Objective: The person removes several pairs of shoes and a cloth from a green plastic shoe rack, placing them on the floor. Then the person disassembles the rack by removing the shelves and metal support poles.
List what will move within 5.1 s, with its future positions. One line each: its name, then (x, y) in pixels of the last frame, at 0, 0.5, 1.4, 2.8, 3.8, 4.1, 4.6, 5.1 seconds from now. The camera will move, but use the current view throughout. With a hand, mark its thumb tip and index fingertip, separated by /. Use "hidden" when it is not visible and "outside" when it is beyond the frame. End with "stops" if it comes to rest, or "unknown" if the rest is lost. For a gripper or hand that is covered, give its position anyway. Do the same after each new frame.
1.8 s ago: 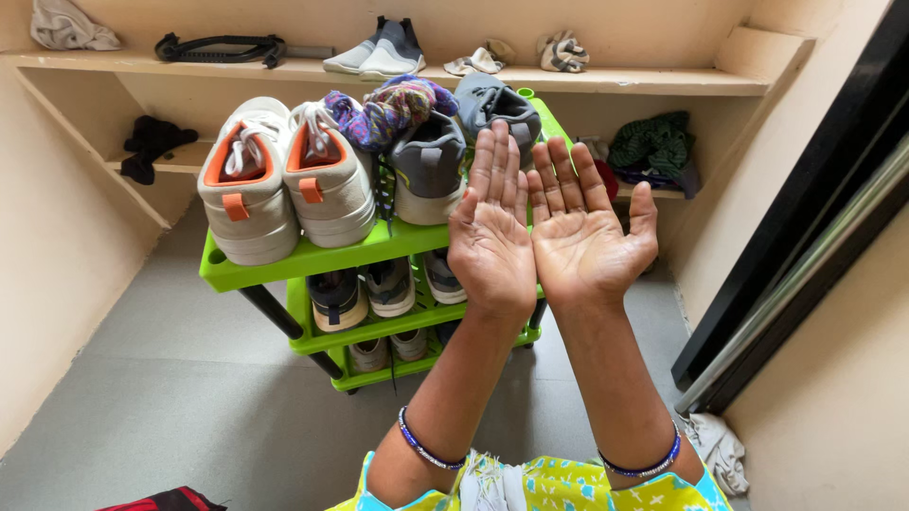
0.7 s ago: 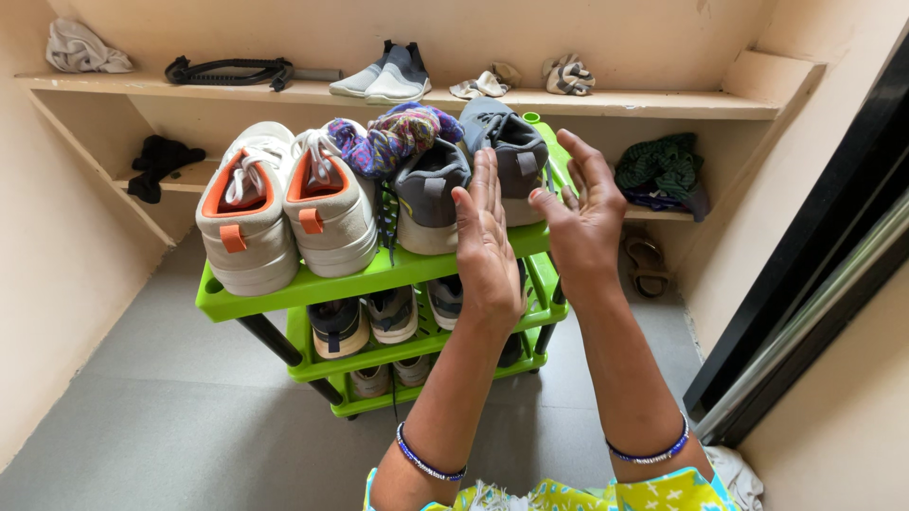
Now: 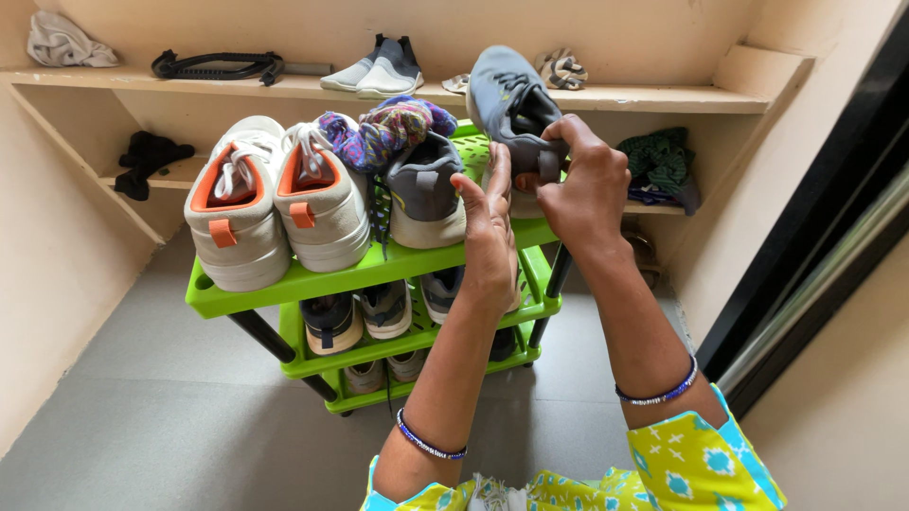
grey lace-up sneaker: (514, 114) (705, 153) (676, 330) (629, 341) (654, 340) stops
left hand: (454, 181)/(504, 146) (589, 233)/(628, 176) (617, 355)/(629, 349) (566, 379)/(597, 396) (566, 359)/(606, 358) (607, 324)/(647, 317) (571, 295)/(614, 236) (326, 256)/(348, 197)
right hand: (524, 175)/(550, 135) (662, 208)/(689, 180) (640, 376)/(666, 365) (613, 408)/(625, 397) (673, 375)/(660, 370) (710, 354)/(704, 345) (683, 307)/(683, 279) (441, 224)/(447, 200)

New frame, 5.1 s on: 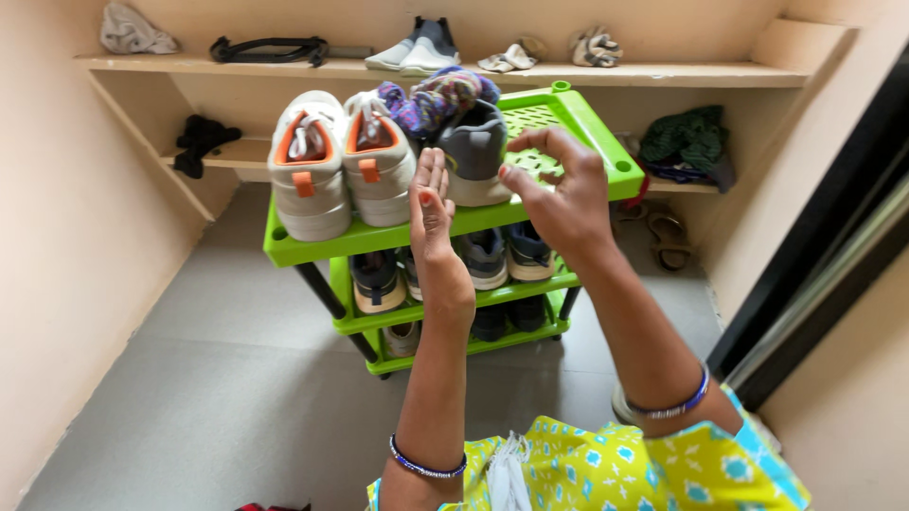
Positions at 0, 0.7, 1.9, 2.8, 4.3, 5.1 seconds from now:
grey lace-up sneaker: (622, 400) (622, 400) (622, 400) (622, 400) (622, 400) (706, 335)
grey lace-up sneaker: (473, 145) (473, 145) (481, 134) (691, 127) (632, 308) (654, 326)
purple patterned cloth: (438, 99) (407, 93) (370, 96) stops
left hand: (419, 193)/(428, 150) (360, 202)/(397, 161) (442, 174)/(457, 156) (659, 224)/(620, 164) (614, 349)/(595, 341) (628, 367)/(613, 355)
right hand: (509, 177)/(515, 155) (421, 66)/(412, 57) (480, 204)/(514, 131) (636, 219)/(701, 214) (631, 384)/(654, 348) (664, 403)/(673, 388)

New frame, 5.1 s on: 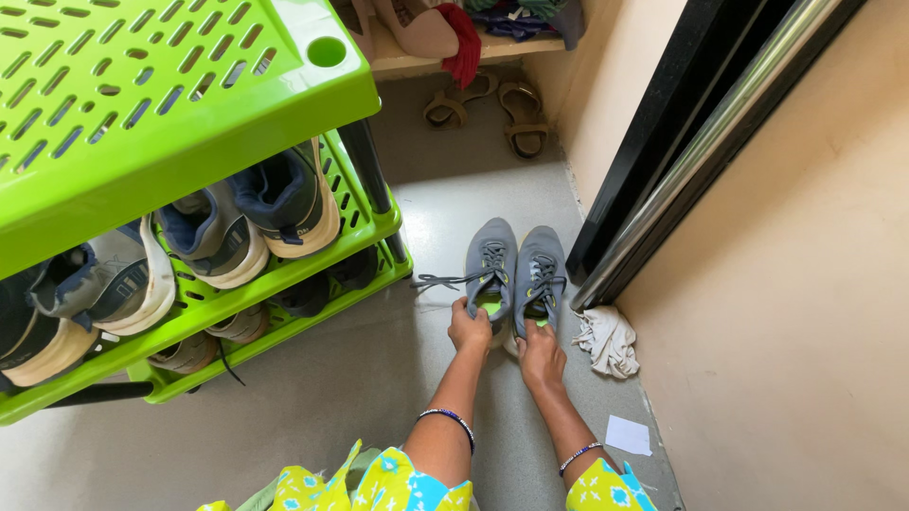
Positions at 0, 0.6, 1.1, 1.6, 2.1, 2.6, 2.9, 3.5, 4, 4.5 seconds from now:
grey lace-up sneaker: (490, 273) (490, 276) (474, 366) stops
purple patterned cloth: outside outside outside outside outside outside outside outside (249, 345) (666, 380)
left hand: (482, 310)/(466, 298) (478, 292)/(466, 295) (467, 272)/(491, 272) (512, 239)/(564, 220) (212, 457)/(330, 273) outside outside outside (262, 445)/(208, 335) (672, 452)/(640, 369)
right hand: (521, 341)/(528, 322) (519, 333)/(529, 310) (525, 320)/(556, 287) (576, 315)/(622, 256) (406, 383)/(457, 269) outside unknown

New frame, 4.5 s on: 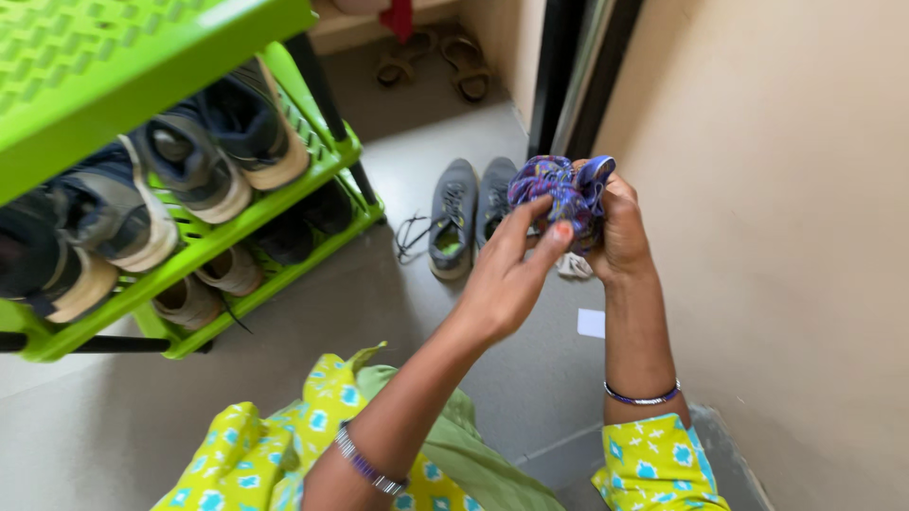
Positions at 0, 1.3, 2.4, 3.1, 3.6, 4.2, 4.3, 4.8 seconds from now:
purple patterned cloth: (560, 196) (546, 292) stops
white sneaker with orange lining: outside outside outside outside outside (29, 18) (87, 12) (443, 105)
left hand: (562, 231)/(545, 199) (507, 252)/(526, 263) outside outside outside (78, 182)/outside (149, 194)/(37, 127) (461, 251)/(382, 159)
right hand: (599, 182)/(578, 179) (590, 264)/(577, 265) (34, 203)/(1, 113) outside outside (140, 191)/(110, 175) (194, 202)/(167, 182) (458, 238)/(468, 233)

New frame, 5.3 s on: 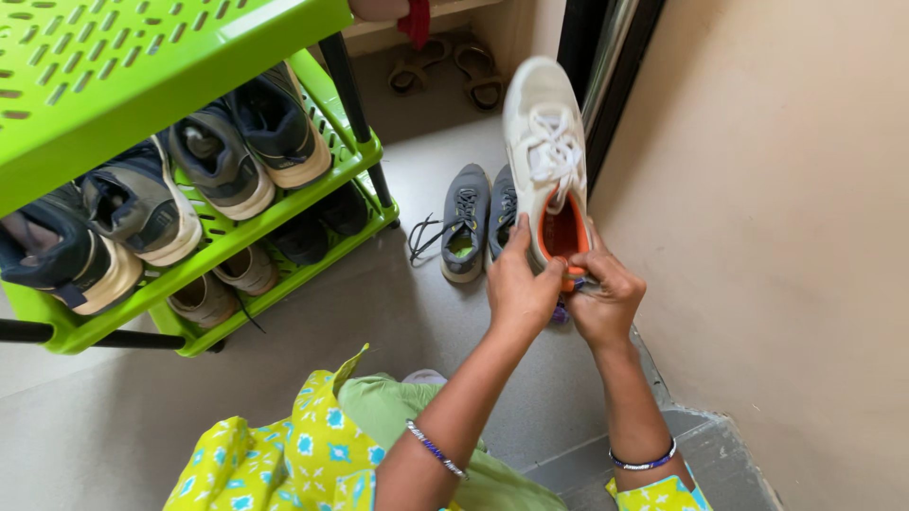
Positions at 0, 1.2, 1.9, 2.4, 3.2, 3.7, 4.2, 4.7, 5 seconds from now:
white sneaker with orange lining: (548, 163) (556, 279) (549, 303) stops
left hand: (560, 258)/(519, 213) (524, 298)/(540, 317) (499, 275)/(534, 277) (470, 248)/(535, 233) outside outside outside outside outside
right hand: (566, 268)/(573, 259) (548, 339)/(553, 333) (604, 293)/(584, 286) (630, 263)/(587, 249) outside outside outside outside outside

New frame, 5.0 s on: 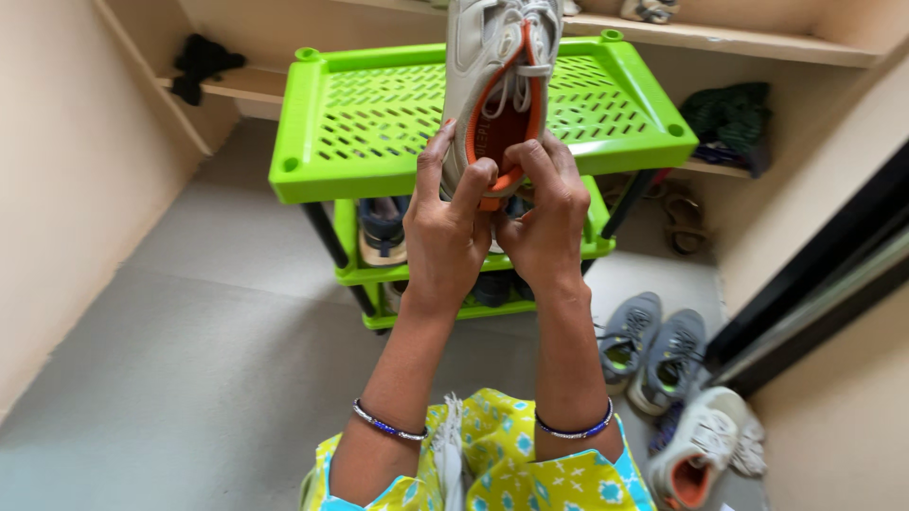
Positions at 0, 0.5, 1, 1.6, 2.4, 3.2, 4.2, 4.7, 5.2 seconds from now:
white sneaker with orange lining: (500, 85) (809, 180) (762, 319) (721, 380) (722, 390) stops
left hand: (494, 186)/(491, 163) (696, 272)/(750, 249) (731, 368)/(736, 355) (672, 420)/(682, 414) (680, 447)/(698, 418) (671, 378)/(681, 386) (554, 217)/(547, 181) (539, 230)/(541, 194) (552, 234)/(557, 188)
right hand: (493, 192)/(508, 158) (694, 276)/(743, 262) (709, 372)/(726, 371) (684, 425)/(689, 428) (681, 449)/(697, 431) (737, 441)/(747, 428) (559, 220)/(572, 183) (556, 225)/(565, 197) (561, 229)/(574, 211)

